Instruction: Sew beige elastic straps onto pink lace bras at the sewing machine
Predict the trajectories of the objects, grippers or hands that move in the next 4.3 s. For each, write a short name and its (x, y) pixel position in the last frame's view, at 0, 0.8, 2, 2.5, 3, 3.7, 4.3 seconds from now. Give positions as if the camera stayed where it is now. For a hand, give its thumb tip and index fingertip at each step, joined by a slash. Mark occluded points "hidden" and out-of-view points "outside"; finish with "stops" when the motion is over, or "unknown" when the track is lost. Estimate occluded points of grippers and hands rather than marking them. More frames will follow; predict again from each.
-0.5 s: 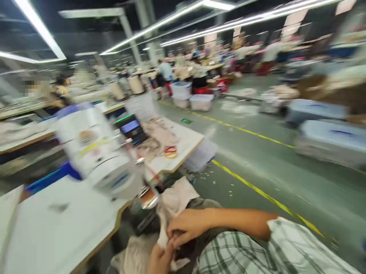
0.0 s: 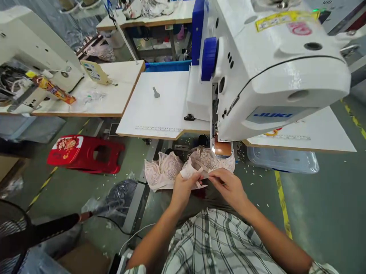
pink lace bra: (189, 170) (209, 165) (214, 165) (216, 166) (218, 164) (218, 156) (210, 152)
left hand: (202, 171)/(200, 175) (223, 173)/(223, 173) (231, 173)/(230, 174) (232, 175)/(226, 181) (237, 171)/(226, 176) (207, 177)/(203, 142) (217, 161)/(228, 150)
right hand: (211, 176)/(207, 177) (224, 173)/(225, 176) (232, 174)/(233, 171) (231, 176)/(229, 176) (233, 174)/(233, 175) (237, 155)/(239, 156) (236, 148)/(239, 152)

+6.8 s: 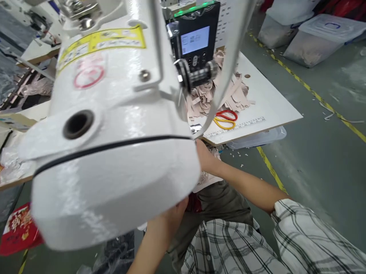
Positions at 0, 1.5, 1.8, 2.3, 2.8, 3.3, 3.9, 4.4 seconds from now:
pink lace bra: (203, 181) (193, 201) (180, 203) (173, 199) (171, 201) (172, 202) (175, 201) (164, 202)
red and yellow scissors: (224, 119) (224, 119) (224, 119) (224, 119) (224, 119) (224, 119) (224, 119) (227, 129)
left hand: (179, 191)/(181, 171) (215, 230)/(210, 210) (209, 221)/(211, 206) (191, 199)/(193, 211) (188, 202)/(191, 213) (190, 206)/(188, 220) (195, 200)/(188, 213) (175, 198)/(181, 201)
right hand: (178, 151)/(173, 150) (214, 194)/(207, 195) (205, 222)/(213, 224) (200, 194)/(194, 186) (195, 201)/(189, 198) (190, 206)/(194, 205) (196, 197)/(197, 198) (220, 123)/(220, 122)

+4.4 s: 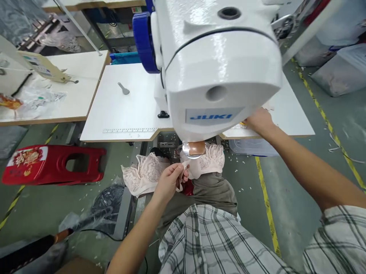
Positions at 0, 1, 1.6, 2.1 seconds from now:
pink lace bra: (174, 166) (169, 167) stops
red and yellow scissors: (244, 123) (204, 177) (199, 182) (193, 179)
left hand: (186, 164)/(188, 169) (184, 166)/(184, 175) (176, 165)/(175, 175) (174, 165)/(175, 176)
right hand: (237, 116)/(238, 115) (208, 182)/(205, 176) (204, 189)/(201, 177) (197, 184)/(193, 174)

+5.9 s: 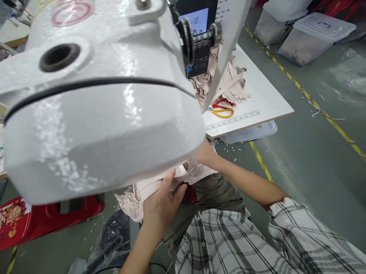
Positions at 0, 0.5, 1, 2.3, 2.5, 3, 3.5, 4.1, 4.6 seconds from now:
pink lace bra: (163, 183) (169, 177) (179, 171) (186, 188) (180, 188) (177, 186) (177, 188) (165, 195) (164, 194)
red and yellow scissors: (220, 110) (220, 110) (220, 110) (220, 110) (220, 110) (220, 110) (220, 110) (221, 118) (228, 127)
left hand: (179, 184)/(171, 166) (186, 184)/(177, 166) (191, 184)/(183, 165) (201, 200)/(204, 181) (204, 197)/(208, 186) (194, 202)/(201, 209) (201, 201)/(201, 204) (188, 199)/(191, 202) (185, 192)/(184, 194)
right hand: (177, 139)/(176, 138) (189, 145)/(188, 145) (193, 164)/(195, 161) (212, 187)/(214, 192) (210, 194)/(213, 200) (207, 193)/(206, 199) (205, 193)/(206, 198) (221, 112)/(218, 110) (227, 129)/(228, 124)

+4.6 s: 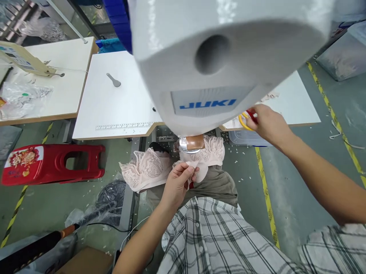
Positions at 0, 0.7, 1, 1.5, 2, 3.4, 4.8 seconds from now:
pink lace bra: (173, 164) (179, 163) (179, 162) (182, 162) (185, 162) (179, 161) (176, 163)
red and yellow scissors: (247, 119) (217, 180) (220, 178) (216, 177) (216, 178) (231, 168) (248, 109)
left hand: (195, 166)/(191, 170) (198, 167)/(193, 166) (197, 166)/(194, 168) (199, 167)/(196, 167) (200, 168)/(198, 166) (190, 165)/(186, 167) (174, 157)/(173, 158)
right hand: (246, 121)/(248, 116) (217, 191)/(208, 166) (221, 189)/(213, 164) (215, 187)/(208, 162) (211, 187)/(206, 162) (224, 166)/(220, 153) (242, 147)/(236, 146)

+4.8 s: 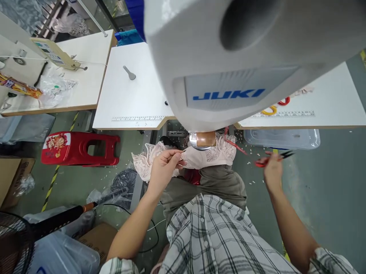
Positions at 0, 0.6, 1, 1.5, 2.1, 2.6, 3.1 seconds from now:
black thread snips on red cord: (277, 158) (194, 165) (196, 165) (202, 165) (215, 161) (279, 154) (307, 147)
left hand: (183, 152)/(182, 153) (185, 157)/(184, 156) (186, 159)/(186, 159) (189, 161)/(190, 162) (183, 159)/(184, 160) (191, 166)/(190, 169) (200, 177)/(201, 178)
right hand: (258, 148)/(251, 147) (192, 167)/(188, 164) (193, 166)/(191, 165) (196, 164)/(197, 164) (205, 164)/(211, 167) (255, 153)/(267, 159) (280, 149)/(292, 142)

